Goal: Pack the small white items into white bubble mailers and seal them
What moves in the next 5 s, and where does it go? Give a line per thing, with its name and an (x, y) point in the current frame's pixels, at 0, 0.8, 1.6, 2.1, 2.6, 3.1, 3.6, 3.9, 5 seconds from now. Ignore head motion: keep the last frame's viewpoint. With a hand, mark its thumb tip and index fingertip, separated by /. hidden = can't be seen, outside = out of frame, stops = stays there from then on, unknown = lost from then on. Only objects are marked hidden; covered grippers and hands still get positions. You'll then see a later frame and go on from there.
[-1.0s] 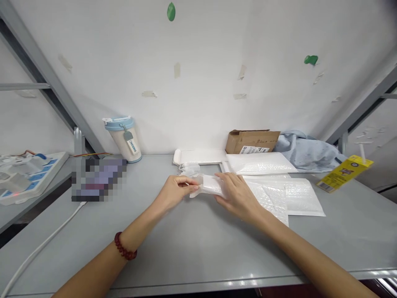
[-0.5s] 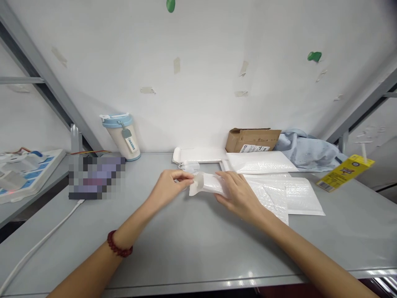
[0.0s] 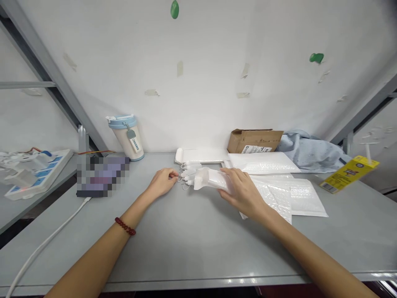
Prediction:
small white bottle with loop: (189, 180) (188, 171) (195, 190) hidden hidden hidden hidden hidden hidden
left hand: (177, 177)/(178, 178) (177, 174)/(174, 179) (181, 191)/(180, 195) (189, 194)/(189, 199) (190, 180)/(191, 184) (180, 171)/(181, 171) (185, 171)/(183, 170) (188, 169)/(185, 171) (183, 167)/(179, 174)
right hand: (221, 188)/(219, 172) (223, 188)/(219, 171) (223, 193)/(215, 178) (221, 198)/(211, 184) (221, 196)/(213, 181) (226, 185)/(222, 172) stops

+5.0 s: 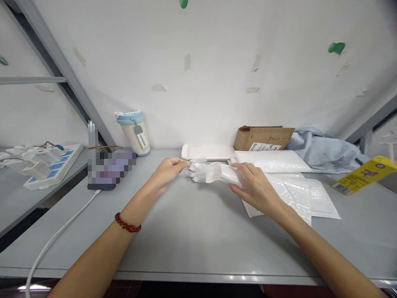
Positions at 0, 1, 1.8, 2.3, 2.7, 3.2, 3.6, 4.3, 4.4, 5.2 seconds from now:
white bubble mailer: (265, 184) (256, 189) (238, 183) (247, 171) (255, 173) (260, 173) (262, 173) (262, 184) (263, 182) (267, 164)
small white bottle with loop: (198, 161) (208, 176) hidden hidden hidden hidden hidden hidden hidden hidden
left hand: (190, 163)/(186, 170) (207, 176)/(209, 181) (205, 181)/(198, 179) (217, 185)/(220, 184) (218, 185)/(222, 188) (211, 181)/(211, 176) (214, 189)/(220, 179) (216, 191)/(228, 188) (215, 190)/(227, 188) (226, 175)/(224, 182)
right hand: (233, 183)/(230, 169) (227, 193)/(220, 178) (228, 190)/(217, 178) (235, 180)/(222, 169) (232, 184)/(220, 178) (236, 183)/(223, 180) (238, 185)/(225, 182) (235, 194)/(222, 191) (234, 191)/(225, 190) (235, 174)/(236, 168)

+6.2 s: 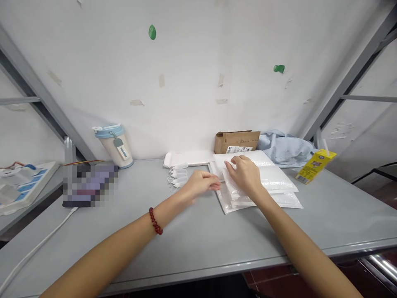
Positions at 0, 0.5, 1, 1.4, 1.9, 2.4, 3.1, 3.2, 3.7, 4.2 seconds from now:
white bubble mailer: (190, 158) (190, 158) (190, 158) (190, 156) (188, 151) (176, 155) (190, 155) (191, 157) (215, 178) (223, 182)
left hand: (219, 180)/(221, 182) (165, 161)/(163, 164) (165, 164)/(163, 164) (165, 161)/(166, 161) (164, 151)/(166, 152) (151, 149)/(154, 146) (153, 158)/(158, 156) (153, 157)/(159, 159) (189, 196)/(193, 193) (195, 208)/(198, 205)
right hand: (228, 161)/(231, 164) (226, 161)/(229, 163) (225, 162)/(227, 162) (224, 164)/(226, 164) (224, 162)/(225, 164) (217, 165)/(219, 162) (219, 172)/(203, 158) (220, 170)/(204, 158) (208, 197)/(196, 170) (203, 204)/(189, 180)

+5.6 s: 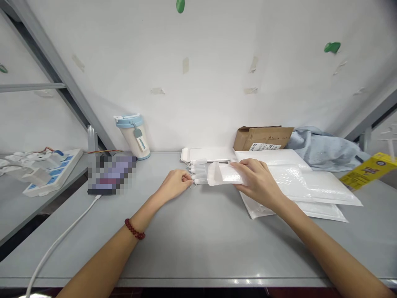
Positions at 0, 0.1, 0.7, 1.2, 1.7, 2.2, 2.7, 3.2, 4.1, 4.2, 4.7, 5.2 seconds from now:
white bubble mailer: (264, 181) (265, 182) (263, 182) (258, 185) (262, 184) (261, 184) (260, 184) (261, 183) (263, 182) (263, 181) (263, 183) (257, 190)
small white bottle with loop: hidden hidden (199, 163) (199, 163) (199, 163) (199, 163) (198, 164) (196, 162) (204, 170) (205, 170) (209, 184) hidden
left hand: (193, 181)/(192, 184) (193, 184)/(193, 187) (193, 183)/(192, 188) (209, 190)/(218, 195) (187, 167)/(189, 163) (187, 168)/(189, 168) (188, 171)/(192, 170) (182, 163)/(184, 164) (196, 176)/(197, 181) (195, 176)/(196, 181) (197, 182)/(198, 188) (202, 185)/(202, 192)
right hand: (238, 180)/(232, 166) (237, 181)/(231, 167) (237, 184)/(228, 171) (232, 192)/(222, 178) (235, 187)/(227, 174) (234, 187)/(226, 174) (233, 188)/(226, 174) (234, 187)/(227, 174) (237, 183)/(230, 171) (237, 183)/(230, 171) (236, 185)/(229, 172) (232, 192)/(224, 179)

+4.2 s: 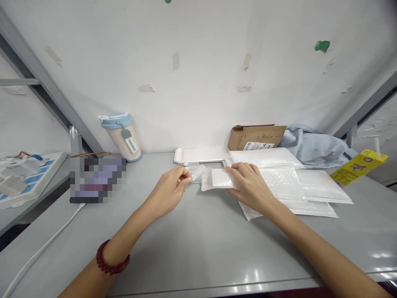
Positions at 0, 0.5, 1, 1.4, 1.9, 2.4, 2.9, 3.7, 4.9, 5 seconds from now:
white bubble mailer: (257, 181) (257, 183) (251, 190) (250, 190) (251, 187) (241, 191) (236, 184) (252, 176) (272, 155) (273, 156)
small white bottle with loop: (197, 173) (202, 187) hidden hidden hidden hidden hidden hidden hidden hidden
left hand: (188, 178)/(190, 184) (190, 184)/(191, 191) (196, 188)/(196, 195) (201, 191)/(202, 200) (190, 177)/(186, 175) (207, 192)/(202, 197) (211, 192)/(213, 200) (212, 200)/(222, 183) (248, 160)/(244, 163) (237, 157)/(237, 162)
right hand: (232, 184)/(224, 171) (231, 185)/(223, 172) (227, 193)/(218, 180) (226, 197)/(216, 181) (227, 191)/(220, 177) (226, 195)/(211, 185) (228, 190)/(212, 180) (235, 183)/(221, 179) (251, 156)/(251, 153) (249, 157)/(250, 155)

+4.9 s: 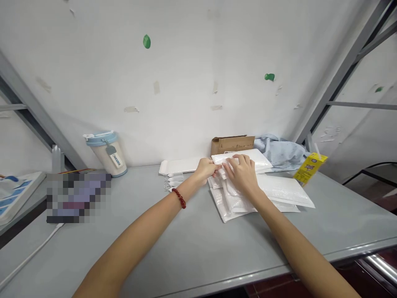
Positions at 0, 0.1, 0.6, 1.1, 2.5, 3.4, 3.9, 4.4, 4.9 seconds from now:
white bubble mailer: (182, 166) (182, 166) (182, 166) (186, 162) (191, 171) (216, 195) (220, 200) (224, 194) (225, 193)
small white bottle with loop: (178, 189) (178, 189) (178, 189) (178, 189) hidden hidden hidden (175, 189) (173, 183)
left hand: (223, 167)/(219, 170) (215, 165)/(214, 169) (160, 171)/(159, 171) (169, 160)/(168, 162) (168, 176)/(168, 170) (186, 201)/(188, 200) (178, 195)/(175, 202) (168, 192)/(170, 192) (159, 185)/(159, 190)
right hand: (225, 164)/(227, 161) (224, 164)/(226, 162) (222, 165)/(226, 163) (222, 166)/(226, 164) (207, 186)/(202, 167) (199, 212)/(188, 185) (198, 202)/(193, 188) (203, 194)/(199, 182) (203, 194)/(199, 182)

